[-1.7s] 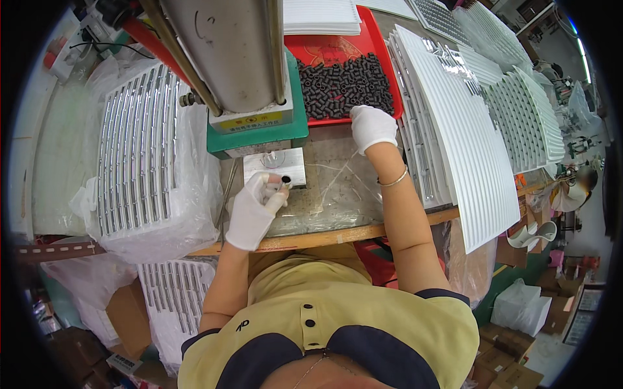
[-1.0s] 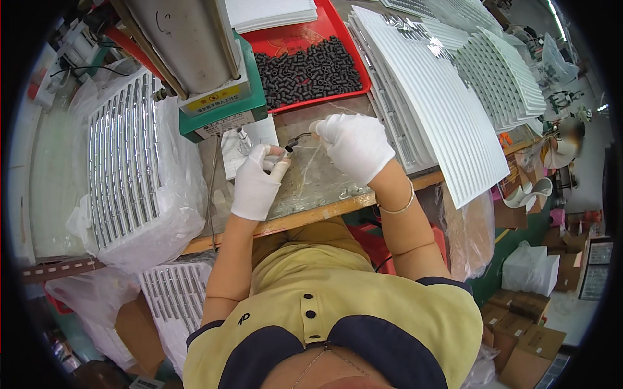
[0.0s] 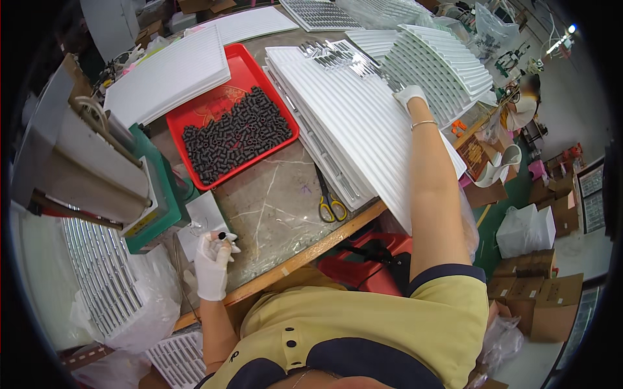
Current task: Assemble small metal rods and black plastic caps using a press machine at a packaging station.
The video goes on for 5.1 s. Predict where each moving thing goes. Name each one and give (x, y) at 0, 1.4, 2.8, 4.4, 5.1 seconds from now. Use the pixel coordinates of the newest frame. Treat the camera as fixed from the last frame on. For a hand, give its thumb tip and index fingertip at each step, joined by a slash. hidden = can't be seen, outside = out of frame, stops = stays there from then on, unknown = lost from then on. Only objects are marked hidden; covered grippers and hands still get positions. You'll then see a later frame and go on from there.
metal tweezers: hidden (230, 210) hidden hidden (225, 163)
white ribbed tray with loose metal rods: (365, 117) (365, 117) (365, 117) (392, 148) (384, 149)
shiny metal tube: (218, 240) (197, 230) (194, 222) stops
left hand: (227, 244)/(223, 235) (208, 234)/(188, 227) (277, 179)/(274, 190) (310, 235)/(309, 240) (140, 298)/(127, 296)
right hand: (394, 95)/(406, 96) (220, 222)/(221, 208) (377, 213)/(396, 194) (319, 192)/(310, 187) (227, 167)/(230, 162)

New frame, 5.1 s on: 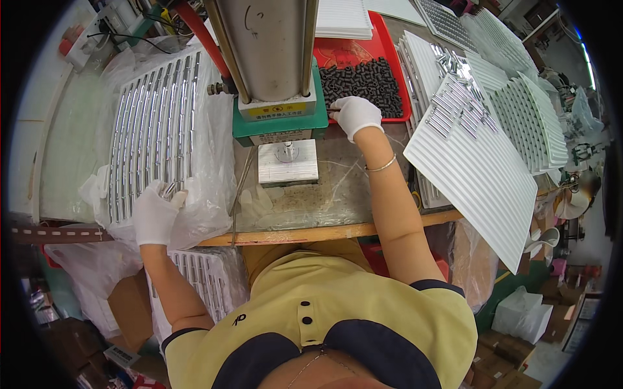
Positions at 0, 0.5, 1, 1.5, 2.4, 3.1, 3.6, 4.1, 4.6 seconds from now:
metal tweezers: (333, 110) (331, 137) (327, 186) (351, 187) (375, 163) (371, 158) (343, 182) (365, 172) hidden
shiny metal tube: (169, 191) (177, 202) (264, 201) (326, 189) (305, 195) (317, 192) (315, 188) (328, 189) (322, 188)
black plastic cap: hidden hidden (307, 186) (340, 186) (364, 158) (362, 156) (330, 184) (338, 186) hidden
left hand: (180, 197)/(165, 190) (186, 204)/(175, 201) (260, 213)/(254, 202) (326, 195)/(323, 188) (304, 204)/(301, 197) (315, 202)/(313, 195) (315, 193)/(312, 185) (331, 196)/(328, 188) (321, 196)/(319, 189)
right hand: (334, 114)/(337, 111) (346, 124)/(346, 121) (340, 193)/(337, 184) (364, 189)/(364, 183) (380, 171)/(381, 163) (379, 165)/(377, 159) (362, 184)/(355, 177) (384, 178)/(382, 172) (444, 132)/(448, 124)

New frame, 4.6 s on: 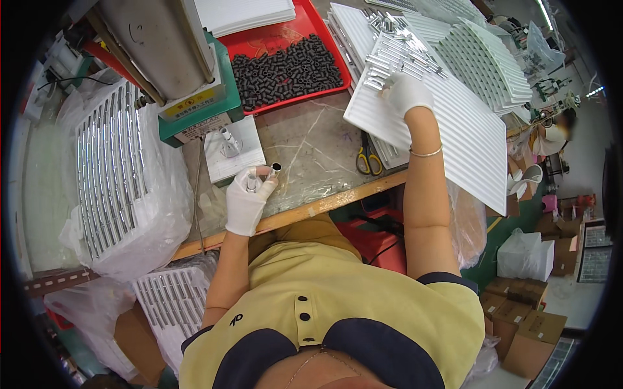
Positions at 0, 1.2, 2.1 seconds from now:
metal tweezers: hidden (281, 163) (235, 134)
shiny metal tube: (273, 172) (258, 175) (219, 143)
small silver rod: hidden (267, 159) (232, 127)
left hand: (273, 180)/(270, 173) (265, 180)/(258, 173) (207, 155)/(202, 153)
right hand: (387, 88)/(390, 80) (275, 165)/(273, 152) (229, 147)/(239, 132)

